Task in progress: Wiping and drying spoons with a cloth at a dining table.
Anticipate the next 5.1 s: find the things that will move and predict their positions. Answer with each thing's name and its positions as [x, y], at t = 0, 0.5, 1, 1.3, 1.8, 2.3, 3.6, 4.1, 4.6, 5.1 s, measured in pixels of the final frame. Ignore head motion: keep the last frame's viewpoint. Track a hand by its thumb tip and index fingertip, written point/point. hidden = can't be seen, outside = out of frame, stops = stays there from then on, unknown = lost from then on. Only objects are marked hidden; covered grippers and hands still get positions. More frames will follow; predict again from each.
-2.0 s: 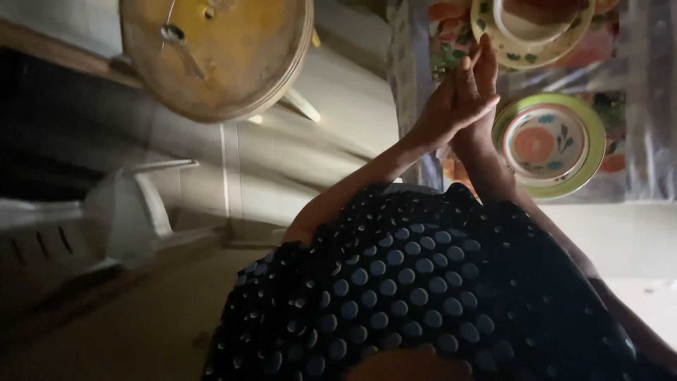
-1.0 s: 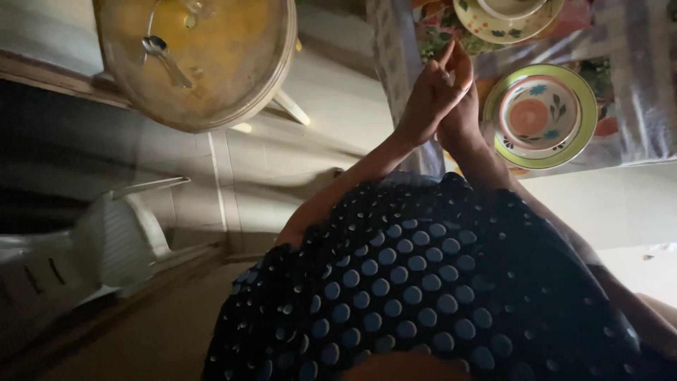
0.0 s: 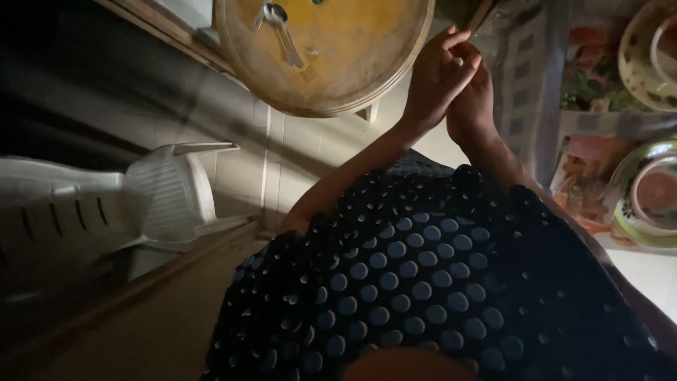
white cloth: hidden hidden [363, 62] [322, 45] [304, 63] [304, 67] outside [495, 20] [648, 88] outside
large metal spoon: [285, 33] [285, 33] [285, 33] [285, 33] [289, 36] [292, 40] outside [483, 18] [606, 86] [616, 108]
left hand: [475, 63]/[464, 28] [452, 31]/[432, 10] [368, 20]/[359, 9] [308, 36]/[310, 36] [290, 52]/[284, 48] [292, 53]/[287, 51] [318, 20]/[320, 13] [457, 47]/[461, 37] [558, 104]/[569, 98] [566, 122]/[575, 115]
right hand: [452, 58]/[448, 43] [430, 34]/[427, 28] [355, 27]/[354, 24] [310, 44]/[313, 41] [298, 66]/[295, 56] [299, 68]/[299, 60] outside [483, 11]/outside [628, 76]/[664, 69] [672, 113]/outside

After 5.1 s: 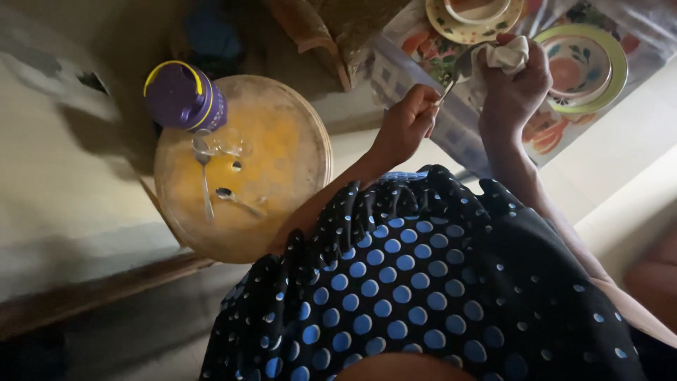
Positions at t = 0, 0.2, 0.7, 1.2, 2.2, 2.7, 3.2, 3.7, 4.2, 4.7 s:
white cloth: [502, 56] [509, 63] [414, 116] [485, 101] [618, 64] [651, 58] [656, 51] outside outside outside
large metal spoon: [451, 83] [432, 94] [418, 104] [478, 100] [587, 74] [606, 70] [605, 63] [632, 37] [643, 44] [672, 15]
left hand: [436, 111]/[437, 103] [419, 119]/[420, 114] [407, 131]/[410, 123] [449, 128]/[456, 117] [547, 99]/[552, 91] [559, 99]/[567, 87] [560, 92]/[566, 81] [585, 68]/[592, 61] [593, 73]/[598, 70] [615, 58]/[619, 55]
right hand: [485, 55]/[503, 41] [499, 57]/[514, 44] [417, 123]/[413, 100] [483, 101]/[493, 78] [606, 60]/[636, 35] [629, 55]/[663, 37] [638, 48]/[671, 32] [672, 35]/outside outside outside

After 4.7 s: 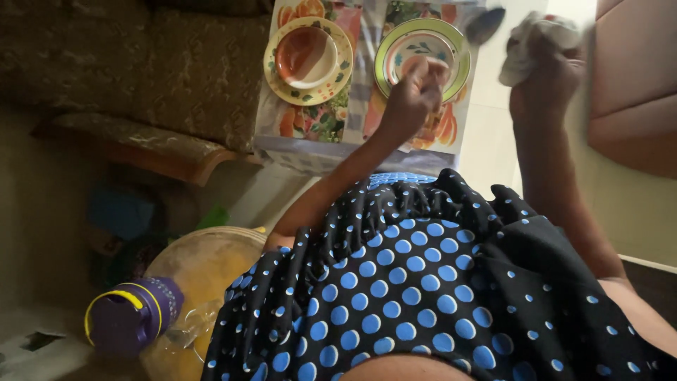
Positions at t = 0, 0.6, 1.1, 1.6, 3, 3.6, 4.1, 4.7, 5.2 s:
white cloth: [534, 40] [467, 35] [411, 49] [374, 83] [351, 40] [364, 42] [383, 33] [430, 44] [419, 87]
large metal spoon: [461, 49] [442, 66] [400, 65] [342, 65] [323, 57] [359, 58] [370, 63] [378, 69] [380, 67]
left hand: [447, 81]/[448, 77] [445, 67]/[437, 52] [395, 30]/[406, 28] [329, 37]/[345, 38] [325, 63]/[337, 67] [358, 78]/[363, 85] [365, 85]/[380, 83] [381, 82]/[390, 93] [384, 74]/[400, 70]
right hand: [538, 32]/[547, 20] [449, 34]/[444, 39] [400, 68]/[395, 59] [363, 90]/[362, 88] [339, 60]/[343, 40] [354, 44]/[357, 36] [371, 36]/[378, 28] [422, 34]/[425, 29] [401, 90]/[399, 81]

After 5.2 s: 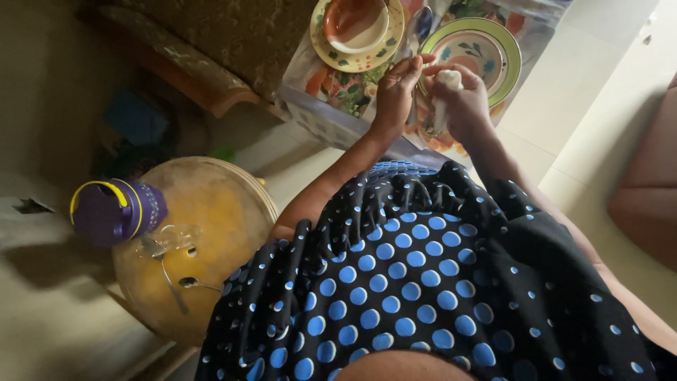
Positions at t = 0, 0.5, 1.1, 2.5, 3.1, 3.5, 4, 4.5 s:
white cloth: [447, 85] [468, 105] [488, 97] [536, 52] [510, 29] [512, 26] [503, 28] [508, 26]
large metal spoon: [417, 51] [460, 80] [478, 70] [541, 18] [506, 5] [509, 5] [504, 6] outside
left hand: [418, 59]/[435, 61] [455, 86]/[472, 79] [476, 78]/[489, 73] [508, 65]/[506, 68] [497, 41]/[495, 37] [494, 42]/[490, 46] [487, 44]/[485, 46] [481, 46]/[478, 49]
right hand: [429, 82]/[431, 72] [450, 103]/[452, 97] [476, 94]/[482, 83] [531, 54]/[529, 45] [509, 29]/[504, 25] [512, 25]/[509, 24] [492, 25]/[501, 25] [506, 25]/[502, 19]

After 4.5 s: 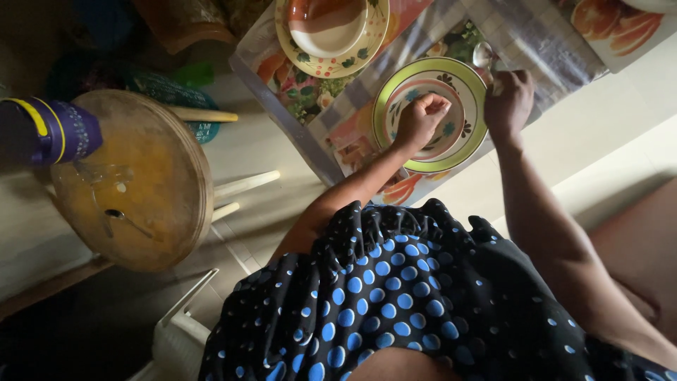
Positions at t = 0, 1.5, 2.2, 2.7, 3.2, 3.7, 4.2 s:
white cloth: [496, 89] [322, 174] [225, 201] [209, 212] [183, 217] [134, 219] [135, 218]
large metal spoon: [488, 70] [439, 93] stops
left hand: [449, 106]/[447, 106] [310, 173]/[310, 165] [206, 202]/[204, 195] [197, 207]/[195, 200] [173, 215]/[170, 208] [129, 213]/[132, 205] [148, 210]/[146, 211]
right hand: [494, 87]/[493, 78] [314, 177]/[312, 171] [211, 199]/[215, 195] [199, 212]/[197, 208] [176, 222]/[172, 215] [124, 225]/[125, 216] [130, 225]/[130, 217]

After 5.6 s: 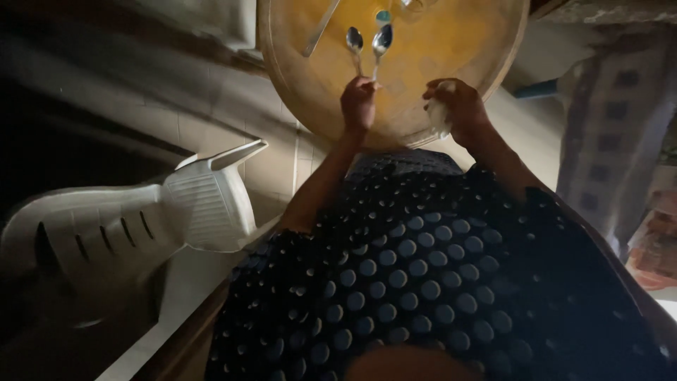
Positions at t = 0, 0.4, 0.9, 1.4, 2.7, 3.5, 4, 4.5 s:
white cloth: [440, 110] [522, 96] outside outside outside outside outside outside
large metal spoon: [377, 64] [508, 95] [666, 202] outside outside outside outside outside
left hand: [373, 83]/[370, 82] [485, 115]/[484, 113] [619, 204]/[616, 198] outside/[671, 247] [676, 207]/[670, 205] outside outside outside
right hand: [434, 102]/[428, 90] [534, 103]/[539, 72] outside outside outside outside outside outside

